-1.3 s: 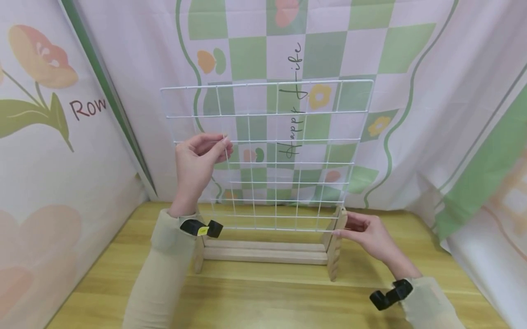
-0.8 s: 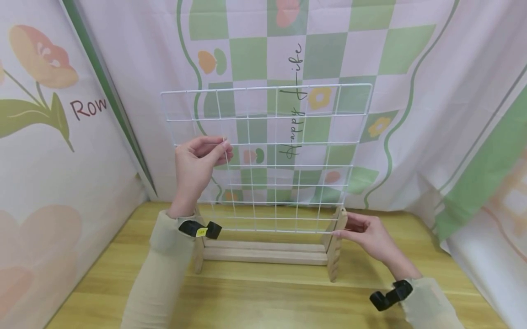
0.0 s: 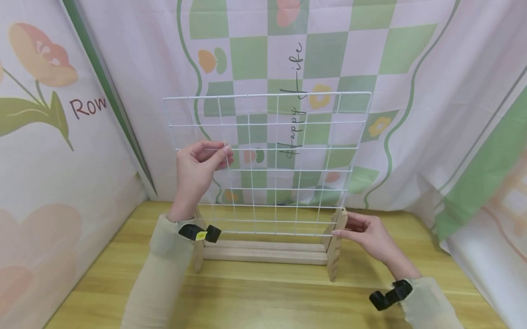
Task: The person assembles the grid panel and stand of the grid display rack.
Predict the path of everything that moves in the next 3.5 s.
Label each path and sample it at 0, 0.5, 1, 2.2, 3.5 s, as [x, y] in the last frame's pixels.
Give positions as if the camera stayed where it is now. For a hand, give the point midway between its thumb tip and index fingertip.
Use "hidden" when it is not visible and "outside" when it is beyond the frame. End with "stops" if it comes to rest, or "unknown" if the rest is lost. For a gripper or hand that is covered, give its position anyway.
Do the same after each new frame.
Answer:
white wire grid panel: [268, 170] [268, 175] [268, 182] [267, 186] [271, 194]
left hand: [239, 148] [240, 153] [242, 160] [193, 158] [202, 168]
right hand: [346, 224] [347, 223] [365, 176] [362, 165] [362, 175]

